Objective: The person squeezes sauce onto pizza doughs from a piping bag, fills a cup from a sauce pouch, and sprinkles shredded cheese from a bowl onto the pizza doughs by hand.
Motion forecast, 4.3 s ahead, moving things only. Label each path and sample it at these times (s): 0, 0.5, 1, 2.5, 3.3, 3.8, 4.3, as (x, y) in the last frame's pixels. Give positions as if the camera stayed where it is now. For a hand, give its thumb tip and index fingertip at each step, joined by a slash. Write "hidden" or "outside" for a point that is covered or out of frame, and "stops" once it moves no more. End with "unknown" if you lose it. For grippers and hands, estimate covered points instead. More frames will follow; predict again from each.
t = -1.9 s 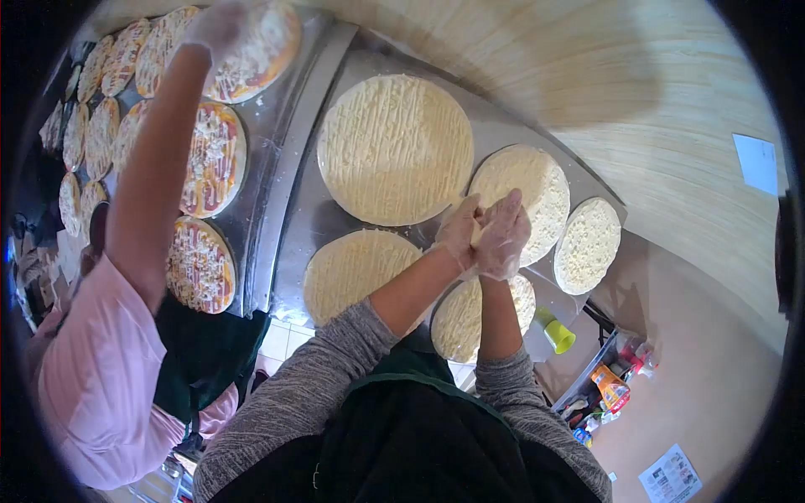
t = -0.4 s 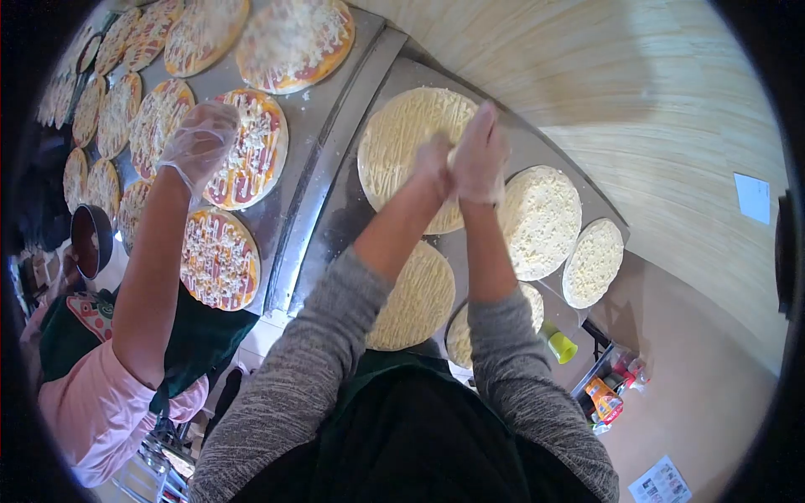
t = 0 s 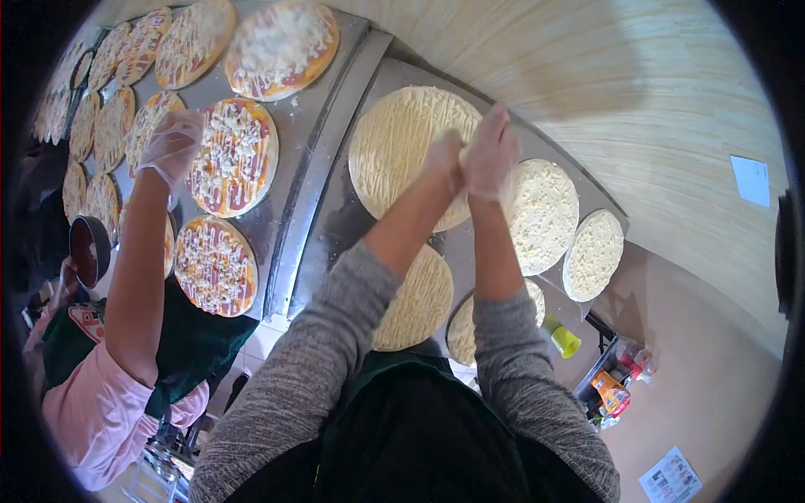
clear piping bag of pale sauce: (465, 156) (485, 257) (597, 394) hidden hidden (594, 432) (597, 392)
left hand: (457, 141)/(467, 145) (471, 226)/(497, 227) (585, 409)/(592, 380) (582, 409)/(598, 411) (577, 417)/(573, 417) (595, 428)/(595, 419) (597, 388)/(603, 378)
right hand: (494, 120)/(480, 136) (523, 243)/(508, 230) (590, 406)/(604, 392) (612, 446)/(601, 441) (571, 430)/(571, 424) (604, 439)/(596, 435) (629, 388)/(611, 397)

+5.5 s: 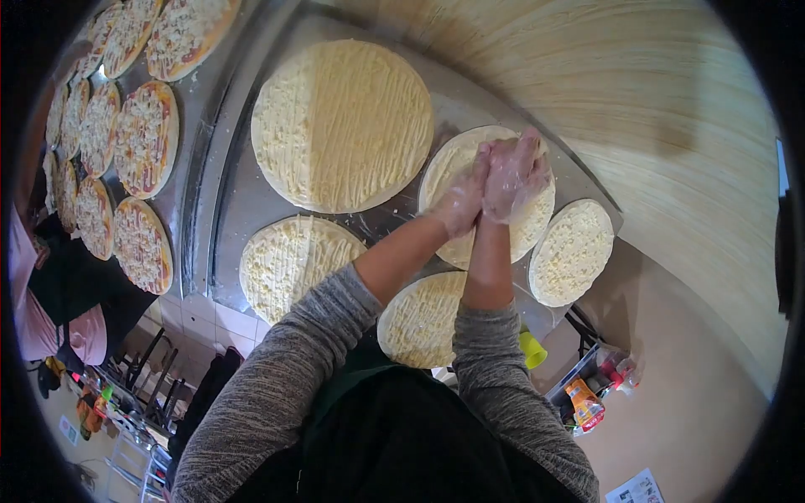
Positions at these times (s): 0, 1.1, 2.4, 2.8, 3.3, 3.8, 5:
left hand: (493, 183)/(486, 158) (506, 213)/(502, 205) (544, 204)/(544, 199) (512, 245)/(526, 245) (519, 259)/(530, 253) (512, 268)/(536, 263) (554, 232)/(566, 237)
right hand: (518, 142)/(507, 158) (527, 196)/(523, 192) (569, 180)/(559, 190) (542, 223)/(536, 229) (542, 238)/(533, 245) (514, 256)/(537, 239) (583, 221)/(574, 230)

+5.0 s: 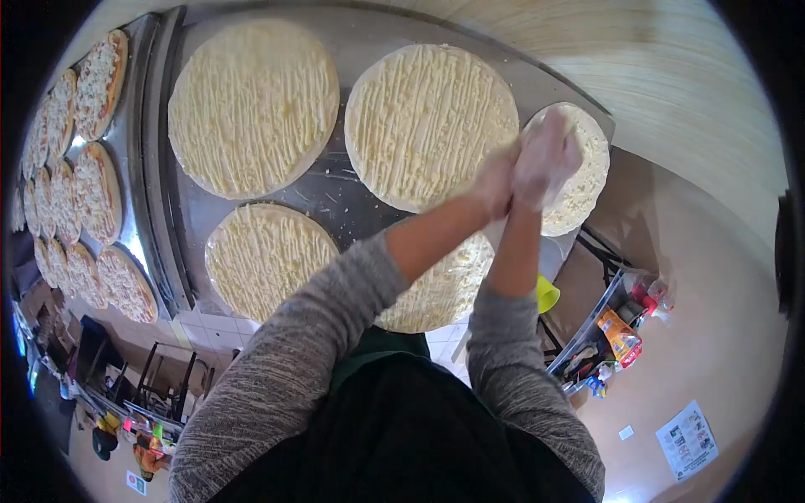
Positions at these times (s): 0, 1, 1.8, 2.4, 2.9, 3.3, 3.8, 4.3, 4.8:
clear piping bag of pale sauce: hidden hidden hidden (574, 199) (617, 383) (608, 399) (598, 369) (603, 365) (593, 370)
left hand: (517, 144)/(537, 147) (523, 150)/(552, 171) (540, 117)/(561, 129) (542, 184)/(566, 200) (564, 358)/(561, 352) (558, 361)/(551, 345) (563, 332)/(559, 324) (569, 344)/(576, 331) (572, 338)/(570, 334)
right hand: (546, 119)/(539, 135) (587, 151)/(570, 167) (578, 104)/(568, 119) (579, 175)/(568, 173) (609, 371)/(601, 368) (604, 369)/(597, 366) (594, 358)/(594, 349) (584, 342)/(587, 336) (583, 343)/(581, 338)

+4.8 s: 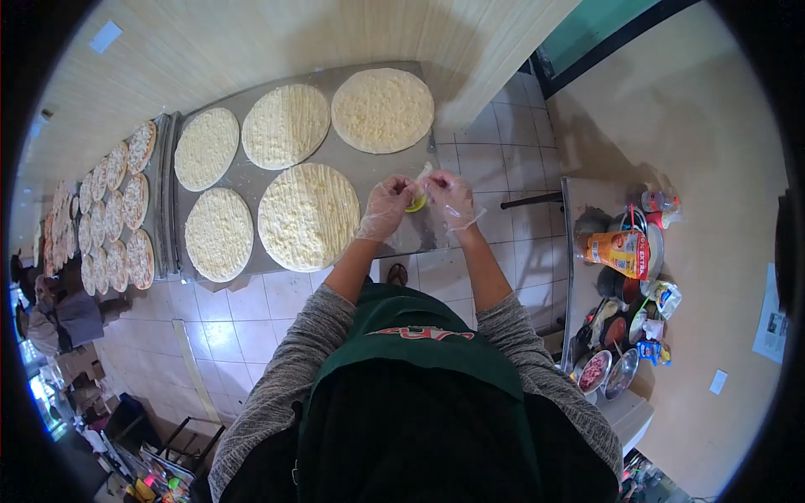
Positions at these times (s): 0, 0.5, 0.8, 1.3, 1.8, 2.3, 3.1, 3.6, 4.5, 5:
clear piping bag of pale sauce: (421, 180) (414, 181) (419, 196) (409, 198) (408, 198) (406, 206) stops
orange sauce pouch: (618, 251) (618, 251) (618, 251) (618, 251) (618, 251) (618, 251) (618, 251) (617, 247) (477, 247) (455, 235)
left hand: (412, 186)/(413, 187) (398, 189)/(395, 184) (411, 203)/(407, 202) (381, 199)/(379, 200) (380, 204)/(382, 182) (380, 207)/(388, 193) (391, 204)/(391, 199) (415, 190)/(413, 178) (493, 287)/(489, 262) (454, 261)/(463, 252)
right hand: (425, 182)/(426, 184) (443, 175)/(445, 177) (423, 192)/(426, 189) (444, 197)/(445, 198) (435, 203)/(428, 179) (426, 214)/(424, 186) (436, 214)/(441, 195) (637, 253)/(640, 256) (439, 207)/(443, 208) (415, 202)/(429, 202)

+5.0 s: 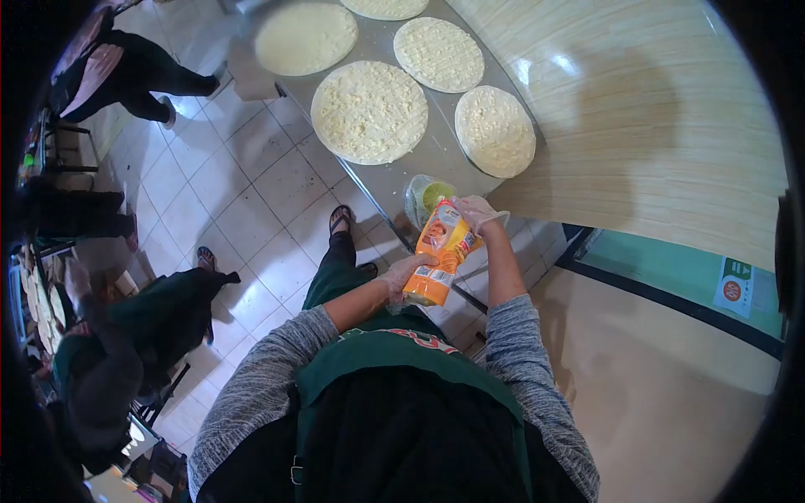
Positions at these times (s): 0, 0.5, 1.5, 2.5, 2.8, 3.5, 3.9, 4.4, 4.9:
clear piping bag of pale sauce: (428, 196) (428, 196) (428, 196) (428, 196) (428, 196) (428, 196) (428, 196) (428, 196) (450, 198)
orange sauce pouch: (440, 251) (439, 251) (437, 251) (421, 255) (490, 326) (501, 394) (499, 400) (501, 408) (501, 408)
left hand: (434, 261)/(441, 266) (434, 256)/(441, 262) (435, 259)/(443, 262) (402, 268)/(406, 268) (427, 280)/(433, 278) (434, 274)/(437, 267) (426, 271)/(427, 265) (414, 193)/(404, 178) (426, 175)/(423, 173)
right hand: (453, 198)/(456, 211) (458, 202)/(464, 208) (460, 206)/(466, 213) (478, 230)/(474, 234) (550, 350)/(542, 346) (533, 418)/(533, 417) (531, 418)/(534, 419) (488, 276)/(483, 274) (489, 210)/(488, 210)

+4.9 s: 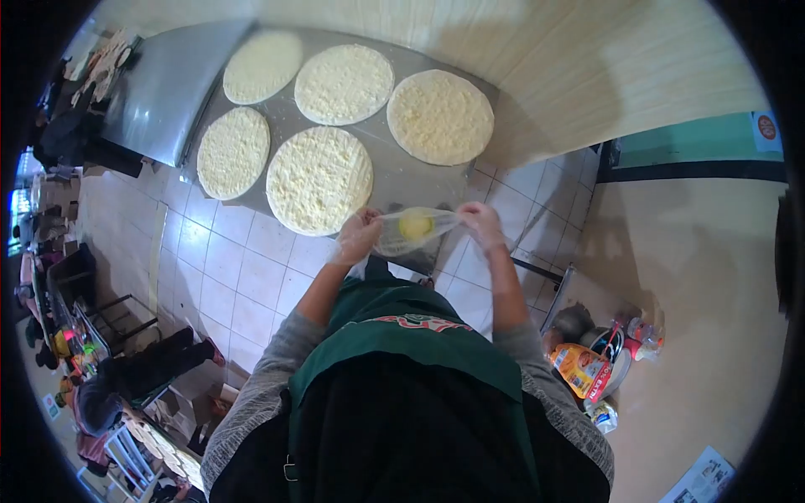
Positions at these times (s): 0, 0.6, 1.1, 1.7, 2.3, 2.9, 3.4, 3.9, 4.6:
clear piping bag of pale sauce: (415, 228) (402, 226) (406, 223) (394, 225) (445, 175) (395, 98) (396, 65) (397, 84) (424, 70)
left hand: (380, 223)/(380, 219) (415, 227)/(413, 210) (401, 235)/(402, 230) (414, 223)/(396, 183) (448, 162)/(447, 135) (386, 77)/(395, 81) (393, 62)/(406, 64) (392, 87)/(405, 88) (424, 75)/(435, 80)
right hand: (461, 213)/(461, 213) (410, 230)/(408, 214) (420, 218)/(415, 215) (411, 209)/(411, 204) (423, 130)/(423, 124) (413, 131)/(427, 121) (404, 41)/(403, 45) (399, 61)/(401, 66) (423, 41)/(426, 50)

